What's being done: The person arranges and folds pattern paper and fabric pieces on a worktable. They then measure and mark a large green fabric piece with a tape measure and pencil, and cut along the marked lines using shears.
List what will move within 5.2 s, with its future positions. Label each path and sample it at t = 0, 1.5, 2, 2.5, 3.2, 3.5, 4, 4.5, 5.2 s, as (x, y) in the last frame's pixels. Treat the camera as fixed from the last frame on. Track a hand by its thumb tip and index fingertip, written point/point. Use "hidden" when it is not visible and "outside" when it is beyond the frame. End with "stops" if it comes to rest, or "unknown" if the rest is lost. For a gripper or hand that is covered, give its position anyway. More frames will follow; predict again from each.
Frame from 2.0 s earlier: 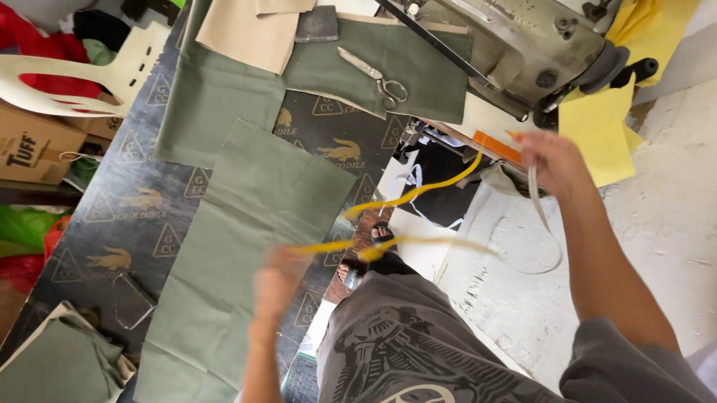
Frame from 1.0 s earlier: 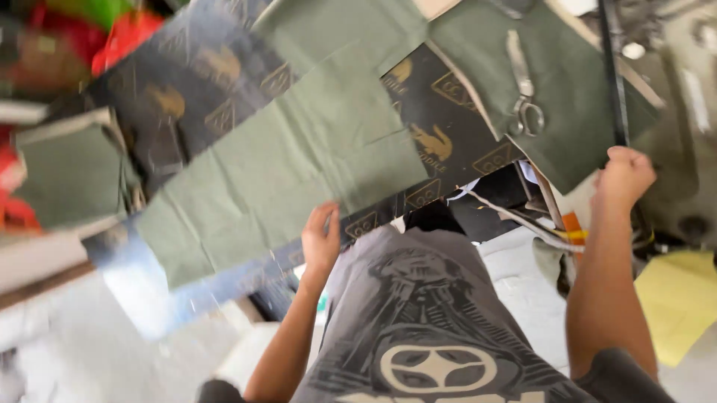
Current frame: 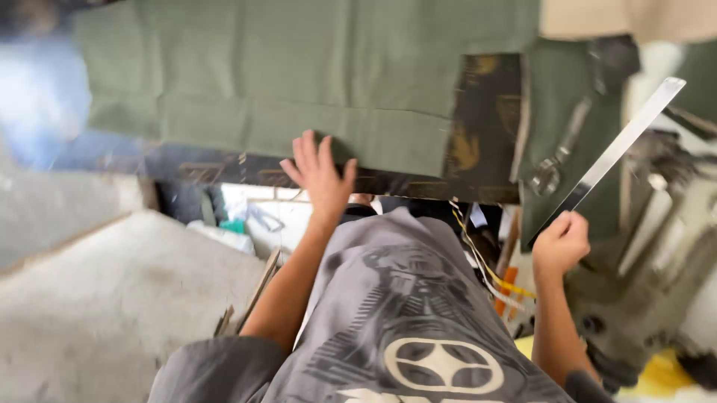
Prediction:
metal ruler: (611, 157) (363, 132) (358, 138) (363, 143) (349, 140) (266, 132) (220, 114) (206, 109) (171, 114)
orange-red tailor's chalk: hidden (442, 113) hidden hidden (437, 130) (427, 127) (381, 111) (319, 108) (232, 96)
left hand: (351, 160)/(327, 137) (403, 124)/(337, 120) (401, 127)/(334, 123) (407, 132)/(335, 125) (404, 131)/(331, 122) (317, 120)/(239, 114) (285, 111)/(207, 104) (281, 106)/(206, 103) (268, 108)/(204, 103)
right hand: (564, 212)/(561, 210) (443, 114)/(439, 113) (301, 106)/(299, 108) (316, 103)/(325, 102) (438, 128)/(437, 130) (428, 126)/(426, 130) (376, 113)/(373, 111) (313, 105)/(314, 109) (221, 95)/(228, 97)

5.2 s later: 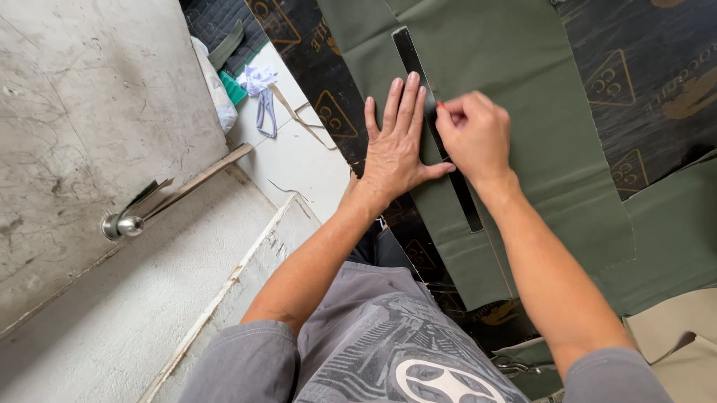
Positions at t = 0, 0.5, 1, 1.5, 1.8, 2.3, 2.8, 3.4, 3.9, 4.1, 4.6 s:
metal ruler: (437, 130) (485, 184) (600, 246) (587, 281) stops
orange-red tailor's chalk: (440, 105) (511, 152) (506, 314) stops
metal shears: (522, 368) (522, 368) (522, 368) (533, 371) outside (489, 371) (517, 339) (515, 323) (520, 328) (520, 326) (515, 314)
left hand: (461, 166)/(421, 88) (458, 199)/(459, 125) (556, 202)/(579, 159) (491, 289)/(516, 264) (496, 300)/(521, 284) (485, 303)/(494, 265) (490, 309)/(498, 267) (487, 307)/(491, 262) (485, 302)/(481, 258) stops
right hand: (445, 107)/(450, 119) (521, 167)/(520, 167) (517, 360)/(525, 358) (501, 372)/(514, 379) outside (470, 395)/(477, 402) (506, 372)/(514, 372) (503, 357)/(512, 353) (510, 358)/(524, 362) (510, 357)/(527, 362) (501, 345)/(518, 349)

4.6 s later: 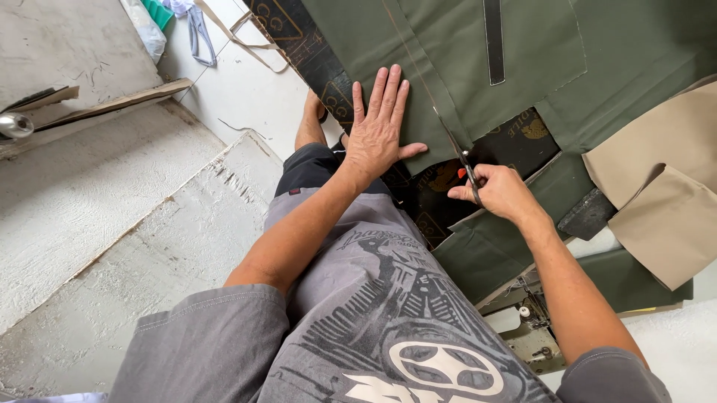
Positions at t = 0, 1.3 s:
metal shears: (463, 157) (437, 112)
left hand: (429, 147)/(407, 80) (397, 68)/outside
right hand: (448, 192)/(469, 195) (426, 151)/(470, 150)

